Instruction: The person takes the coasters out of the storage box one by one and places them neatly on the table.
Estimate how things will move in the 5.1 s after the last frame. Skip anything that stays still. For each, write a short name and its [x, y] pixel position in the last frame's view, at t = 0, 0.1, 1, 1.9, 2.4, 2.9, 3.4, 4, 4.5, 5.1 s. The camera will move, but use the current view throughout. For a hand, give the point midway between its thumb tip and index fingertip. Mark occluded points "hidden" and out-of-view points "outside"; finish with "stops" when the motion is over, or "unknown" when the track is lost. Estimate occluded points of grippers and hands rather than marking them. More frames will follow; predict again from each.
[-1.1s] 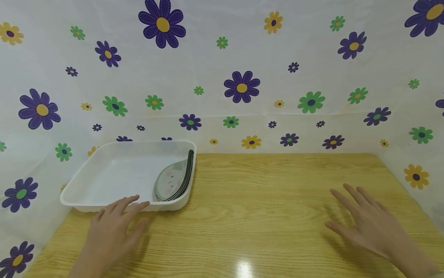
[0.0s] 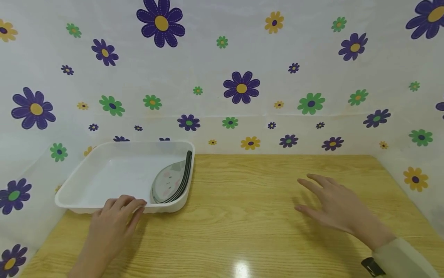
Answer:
right hand: [285, 189] [283, 189] [262, 184] unknown

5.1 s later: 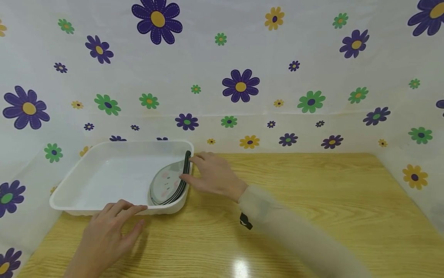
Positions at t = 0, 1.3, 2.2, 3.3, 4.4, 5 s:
round gray-green rabbit coaster: [167, 182] [167, 181] [176, 180] [179, 168] [186, 167] [196, 164]
right hand: [181, 166] [177, 159] [185, 154] [190, 159] [203, 161] [215, 162]

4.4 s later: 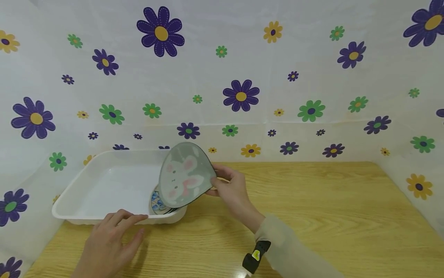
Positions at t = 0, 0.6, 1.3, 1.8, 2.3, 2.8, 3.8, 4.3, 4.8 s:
round gray-green rabbit coaster: [187, 175] [197, 173] [206, 171] [223, 170] [238, 170] [259, 174] [288, 174] [301, 174] [315, 172]
right hand: [204, 170] [216, 170] [226, 170] [242, 171] [256, 172] [275, 177] [301, 180] [312, 181] [324, 180]

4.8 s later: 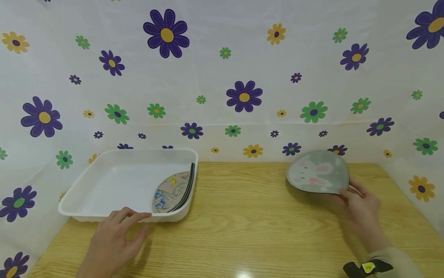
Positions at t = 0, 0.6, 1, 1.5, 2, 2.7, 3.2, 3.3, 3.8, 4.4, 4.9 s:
round gray-green rabbit coaster: [318, 173] [327, 173] [333, 175] [341, 179] [343, 182] stops
right hand: [326, 181] [334, 182] [342, 183] [349, 185] [351, 182] [358, 187] [361, 189] [361, 189] [353, 192] [335, 194] [326, 193]

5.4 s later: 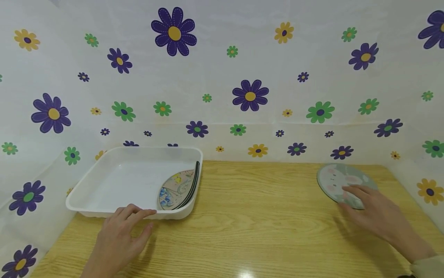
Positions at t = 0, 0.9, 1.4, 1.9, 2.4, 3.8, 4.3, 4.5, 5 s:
right hand: [325, 192] [314, 191] [311, 191] [307, 189] [300, 187] [291, 186] [282, 184] [279, 183] [272, 183]

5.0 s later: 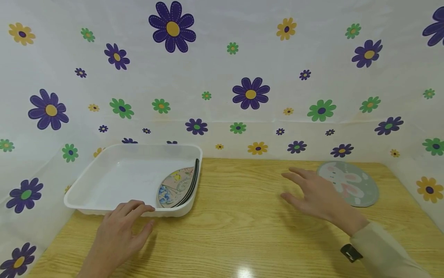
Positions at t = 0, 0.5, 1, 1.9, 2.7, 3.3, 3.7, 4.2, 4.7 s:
right hand: [271, 181] [263, 186] [253, 190] [233, 181] [215, 183] [201, 182] [193, 178] [188, 177] [181, 174]

